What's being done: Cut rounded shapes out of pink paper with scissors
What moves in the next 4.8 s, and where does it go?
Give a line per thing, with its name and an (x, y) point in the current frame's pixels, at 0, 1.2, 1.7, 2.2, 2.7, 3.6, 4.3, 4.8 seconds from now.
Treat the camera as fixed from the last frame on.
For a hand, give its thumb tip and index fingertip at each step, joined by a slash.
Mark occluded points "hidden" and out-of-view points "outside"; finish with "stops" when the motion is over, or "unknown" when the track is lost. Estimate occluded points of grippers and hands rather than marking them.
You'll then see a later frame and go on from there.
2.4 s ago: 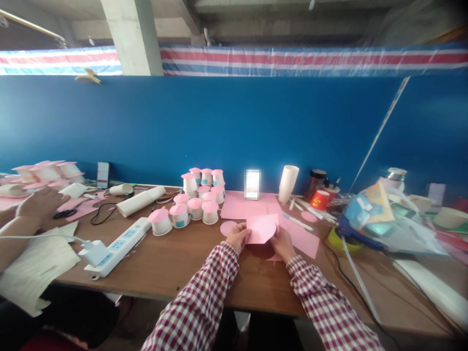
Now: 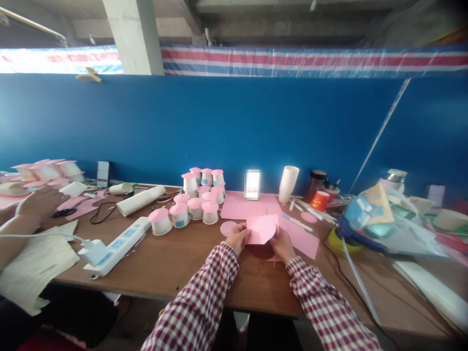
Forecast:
pink paper piece: (261, 230) (261, 229) (260, 230) (253, 210) (254, 210) (251, 208) (248, 207) (231, 203)
black-handled scissors: (276, 234) (275, 233) (275, 234) (274, 213) (270, 210) (272, 211) (269, 211) (255, 218)
left hand: (252, 230)/(252, 225) (252, 230)/(253, 224) (253, 230)/(252, 225) (248, 209)/(244, 209) (249, 206)/(245, 205) (253, 210)/(251, 215) (252, 210)/(251, 213) (239, 204)/(236, 207)
right hand: (270, 235)/(266, 227) (270, 235)/(266, 227) (269, 235)/(266, 226) (268, 211)/(270, 208) (263, 211)/(266, 208) (265, 210)/(268, 210) (264, 210)/(265, 209) (252, 221)/(248, 222)

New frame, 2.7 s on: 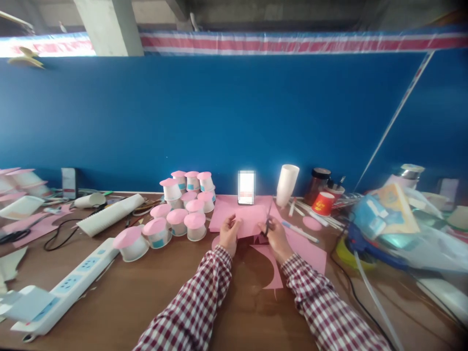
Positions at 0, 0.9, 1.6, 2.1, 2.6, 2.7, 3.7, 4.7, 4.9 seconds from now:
pink paper piece: (249, 221) (245, 220) (241, 220) (221, 215) (228, 217) (230, 217) (234, 219) stops
black-handled scissors: (268, 221) (270, 224) (266, 223) (249, 234) (250, 234) (253, 232) stops
left hand: (242, 218)/(238, 214) (247, 223)/(244, 229) (246, 224)/(244, 227) (230, 216)/(227, 219) unknown
right hand: (259, 223)/(263, 218) (261, 223)/(266, 222) (260, 223)/(261, 219) (245, 239)/(241, 238) (248, 237)/(243, 238) (250, 234)/(246, 236) (252, 232)/(254, 242) stops

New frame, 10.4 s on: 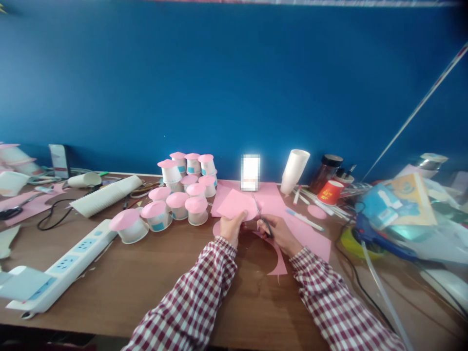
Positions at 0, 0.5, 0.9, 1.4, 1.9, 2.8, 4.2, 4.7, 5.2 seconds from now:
pink paper piece: (238, 206) (238, 205) (238, 205) (238, 206) (238, 206) (246, 208) stops
black-handled scissors: (262, 217) (260, 217) (261, 217) (261, 217) (261, 218) (269, 215) (261, 228) (264, 223) (262, 219)
left hand: (248, 209)/(244, 214) (249, 209)/(244, 211) (249, 210)/(244, 212) (249, 210)/(244, 212) (249, 209)/(244, 213) (251, 212)/(250, 215) (251, 219)/(257, 218) (253, 216)/(251, 216) (252, 215)/(250, 216)
right hand: (257, 221)/(255, 222) (257, 221)/(254, 222) (257, 221)/(254, 220) (257, 221)/(254, 221) (257, 221)/(256, 224) (264, 214)/(273, 222) (255, 227)/(261, 232) (259, 223)/(261, 227) (258, 220)/(263, 225)

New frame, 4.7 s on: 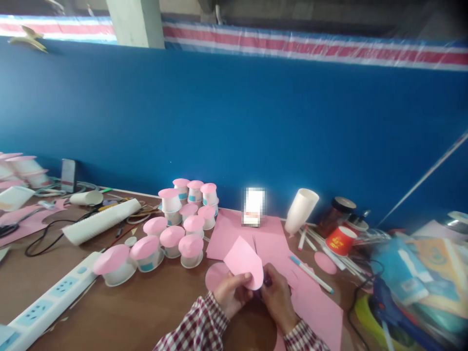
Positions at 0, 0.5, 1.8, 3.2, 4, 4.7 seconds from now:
black-handled scissors: (263, 278) (261, 270) (267, 279) (256, 281) (255, 283) (261, 282)
right hand: (258, 276)/(260, 282) (257, 272)/(262, 278) (254, 276)/(255, 260) (251, 278)/(251, 271) (248, 281)/(249, 273) (249, 282)/(249, 264)

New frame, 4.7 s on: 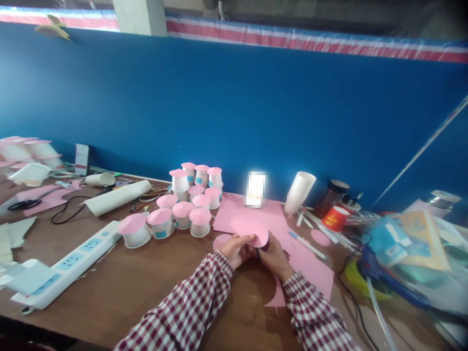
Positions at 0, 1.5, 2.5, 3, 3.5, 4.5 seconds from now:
pink paper piece: (250, 230) (240, 217) (240, 214) (238, 214) stops
black-handled scissors: (263, 247) (261, 231) (258, 235) stops
left hand: (255, 235)/(256, 233) (246, 223)/(243, 224) (245, 223)/(242, 224) (244, 222)/(240, 225) (243, 221)/(240, 223) (245, 222)/(241, 227)
right hand: (253, 246)/(253, 233) (259, 236)/(259, 227) (252, 240)/(254, 229) stops

